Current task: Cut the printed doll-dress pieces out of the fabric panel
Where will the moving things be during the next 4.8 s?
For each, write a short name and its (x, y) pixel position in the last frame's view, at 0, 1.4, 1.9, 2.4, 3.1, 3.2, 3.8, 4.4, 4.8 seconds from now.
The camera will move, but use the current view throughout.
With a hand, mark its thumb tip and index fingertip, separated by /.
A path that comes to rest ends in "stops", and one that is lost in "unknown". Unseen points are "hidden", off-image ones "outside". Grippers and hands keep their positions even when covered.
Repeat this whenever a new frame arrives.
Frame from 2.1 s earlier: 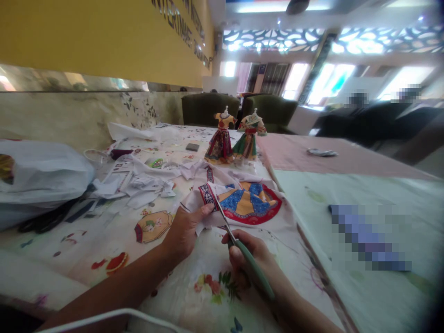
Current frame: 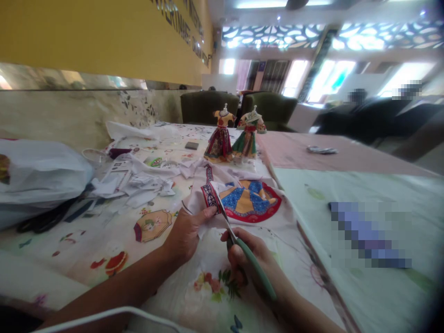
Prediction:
left hand: (223, 208)/(217, 190) (220, 203)/(217, 198) (222, 205)/(219, 200) (222, 206)/(219, 199) (221, 206)/(221, 197) (222, 207)/(221, 199) (224, 208)/(223, 200) (225, 211)/(224, 199) (226, 212)/(224, 204)
right hand: (228, 243)/(222, 243) (230, 246)/(221, 239) (235, 245)/(222, 238) stops

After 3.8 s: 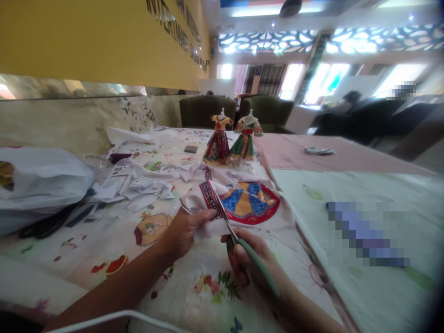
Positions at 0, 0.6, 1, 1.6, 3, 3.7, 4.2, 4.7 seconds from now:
left hand: (221, 210)/(221, 202) (223, 213)/(222, 201) (223, 214)/(222, 206) (218, 205)/(218, 199) (219, 208)/(214, 194) (223, 210)/(217, 194) (222, 210)/(215, 194) (223, 211)/(219, 202)

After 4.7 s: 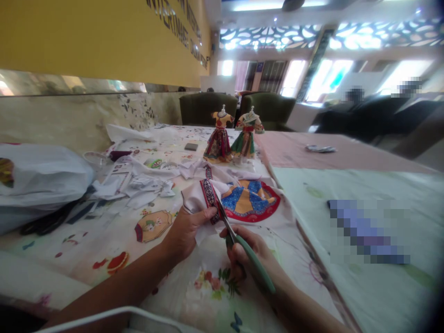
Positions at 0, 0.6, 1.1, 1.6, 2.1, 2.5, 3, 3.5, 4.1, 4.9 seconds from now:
left hand: (223, 208)/(219, 200) (219, 203)/(215, 195) (221, 205)/(217, 196) (220, 203)/(215, 194) (220, 204)/(215, 194) (222, 206)/(215, 194) (222, 206)/(215, 195) (198, 185)/(211, 190) (217, 200)/(211, 183) (221, 203)/(215, 185)

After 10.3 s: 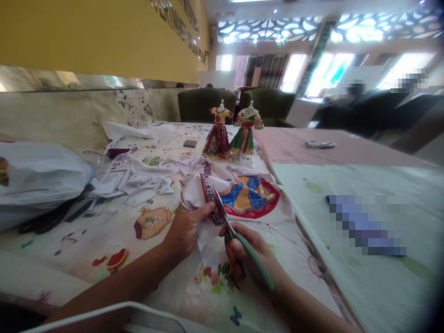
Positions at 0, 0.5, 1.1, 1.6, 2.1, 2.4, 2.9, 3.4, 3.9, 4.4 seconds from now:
left hand: (219, 201)/(213, 184) (198, 180)/(212, 190) (208, 189)/(205, 184) (217, 198)/(211, 183) (219, 199)/(216, 185) (219, 199)/(216, 184) (219, 199)/(217, 184) (222, 201)/(220, 186) stops

